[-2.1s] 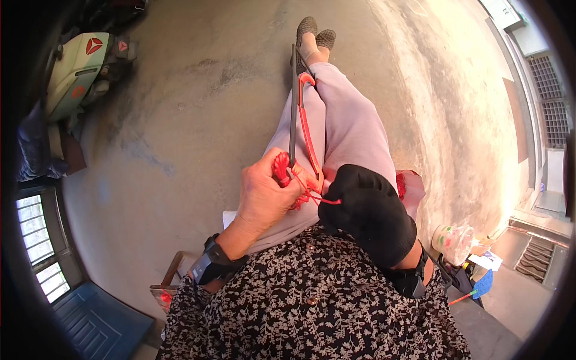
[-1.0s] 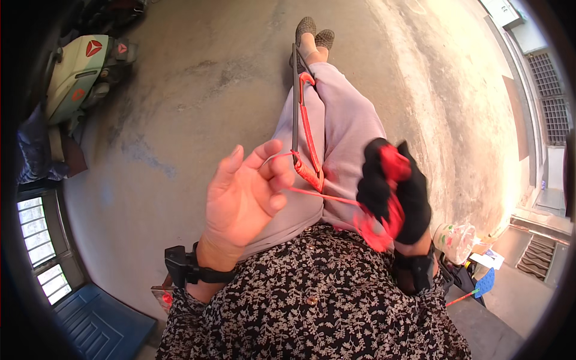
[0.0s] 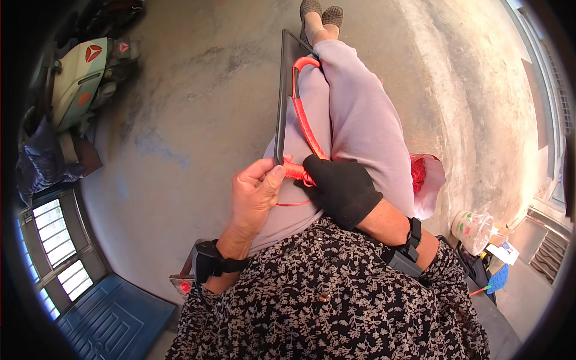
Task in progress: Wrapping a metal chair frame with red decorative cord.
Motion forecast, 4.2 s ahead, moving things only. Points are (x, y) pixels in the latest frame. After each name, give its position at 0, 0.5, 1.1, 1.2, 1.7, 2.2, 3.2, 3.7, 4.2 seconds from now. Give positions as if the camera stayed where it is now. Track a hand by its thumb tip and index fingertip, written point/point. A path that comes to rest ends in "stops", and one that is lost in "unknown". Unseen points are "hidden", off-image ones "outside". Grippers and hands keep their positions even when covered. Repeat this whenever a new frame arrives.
red cord bundle: (309, 179) (312, 175) (313, 175) (313, 175) (392, 150) (389, 113) (321, 165) (337, 156) (313, 130)
black metal frame partly wrapped in red cord: (292, 110) (296, 110) (296, 110) (296, 110) (293, 109) (293, 109) (298, 104) (306, 104) (311, 104)
left hand: (281, 167)/(289, 160) (290, 169)/(290, 178) (297, 172)/(295, 178) (297, 171)/(298, 180) (273, 187)/(285, 203) (246, 154)/(275, 138) (289, 164)/(287, 169) (291, 171)/(291, 175) (304, 159)/(301, 134)
right hand: (310, 183)/(315, 176) (308, 179)/(318, 173) (314, 176)/(318, 173) (315, 175)/(319, 172) (423, 99)/(402, 100) (410, 91)/(400, 84) (297, 180)/(303, 158) (317, 165)/(316, 147) (311, 155)/(304, 126)

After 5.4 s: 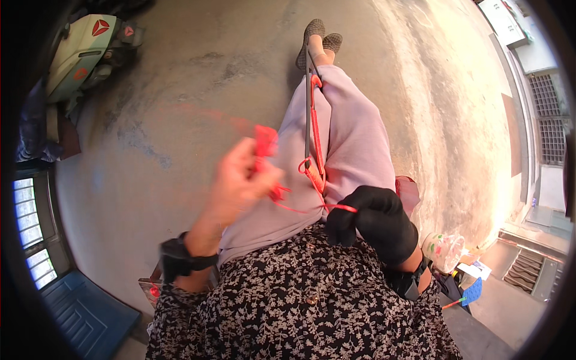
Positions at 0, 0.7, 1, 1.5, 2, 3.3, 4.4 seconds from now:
red cord bundle: (265, 160) (276, 130) (357, 145) (356, 186) (340, 172) (309, 133) (289, 164)
left hand: (277, 168)/(272, 157) (260, 143)/(265, 134) (286, 152)/(285, 137) (210, 158)/(243, 157) (229, 230)/(240, 236) (311, 149)/(296, 152) (315, 176)/(302, 163)
right hand: (355, 221)/(340, 222) (325, 157)/(322, 152) (361, 140)/(350, 131) (351, 171)/(341, 167) (336, 155)/(337, 153) (319, 151)/(319, 149) (365, 179)/(349, 191)

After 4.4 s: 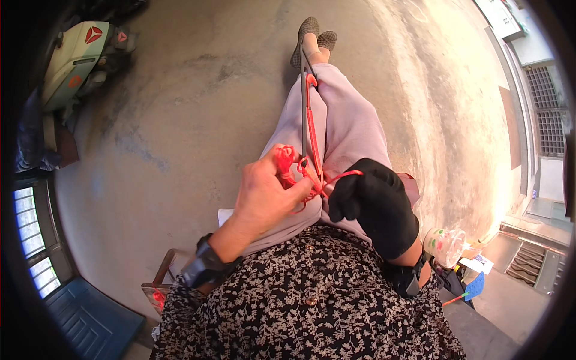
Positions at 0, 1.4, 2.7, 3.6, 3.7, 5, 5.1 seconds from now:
red cord bundle: (286, 166) (345, 181) (238, 160) (260, 147) (252, 143) (364, 149) (386, 138)
left hand: (313, 178)/(299, 165) (233, 166)/(266, 165) (215, 137)/(239, 138) (277, 155)/(270, 140) (266, 149)/(260, 135) (270, 188)/(276, 186) (270, 190)/(276, 189)
right hand: (362, 180)/(347, 193) (333, 159)/(326, 157) (312, 146)/(328, 103) (341, 147)/(337, 136) (342, 148)/(338, 133) (367, 133)/(354, 138) (394, 127)/(381, 129)

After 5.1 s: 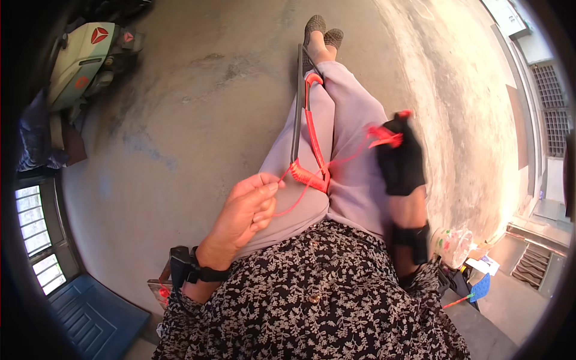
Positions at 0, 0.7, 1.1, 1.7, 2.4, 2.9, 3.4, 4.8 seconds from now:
red cord bundle: (387, 135) (313, 142) (146, 184) (294, 157) (273, 149) (419, 210) (335, 185) (167, 150)
left hand: (272, 188)/(278, 187) (296, 155)/(296, 143) (97, 145)/(124, 126) (317, 173)/(304, 149) (293, 172)/(294, 164) (302, 157)/(334, 144) (255, 204)/(263, 210) (154, 124)/(172, 112)
right hand: (395, 123)/(382, 126) (318, 157)/(320, 126) (288, 158)/(284, 124) (343, 182)/(342, 192) (315, 165)/(314, 155) (346, 99)/(315, 90) (320, 172)/(312, 165) (304, 148)/(298, 145)

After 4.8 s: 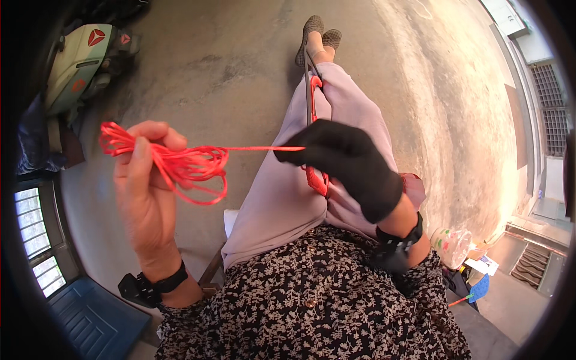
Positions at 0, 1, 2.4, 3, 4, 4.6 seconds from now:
red cord bundle: (167, 157) (285, 156) (319, 185) (313, 196) (315, 183) (397, 146)
left hand: (153, 132)/(171, 119) (284, 153)/(284, 152) (270, 176)/(284, 173) (294, 165)/(307, 173) (281, 185)/(283, 194) (280, 186)/(282, 199)
right hand: (305, 155)/(299, 152) (324, 162)/(313, 146) (304, 189)/(307, 176) (310, 194)/(313, 188) (296, 184)/(299, 184) (423, 115)/(398, 108)

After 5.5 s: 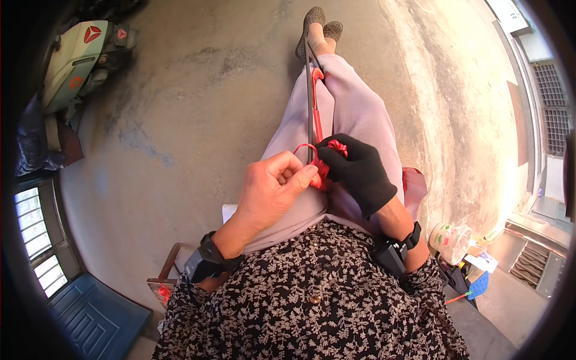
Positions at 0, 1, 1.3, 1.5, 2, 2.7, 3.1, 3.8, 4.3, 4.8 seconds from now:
red cord bundle: (333, 149) (221, 147) (100, 175) (182, 143) (277, 148) (385, 161) (353, 179) (347, 137) (247, 153) (276, 159)
left hand: (309, 167)/(305, 177) (193, 128)/(219, 125) (64, 159)/(86, 145) (186, 133)/(197, 129) (286, 154)/(278, 134) (302, 160)/(314, 133) (221, 153)/(246, 152) (289, 149)/(303, 137) (228, 136)/(246, 136) (290, 163)/(286, 154)
right hand: (323, 151)/(322, 152) (326, 144)/(342, 102) (317, 154)/(306, 154) (368, 161)/(353, 173) (384, 142)/(378, 138) (378, 136)/(366, 128) (355, 153)/(343, 152) (348, 144)/(348, 141) (327, 139)/(339, 113) (353, 167)/(341, 175)

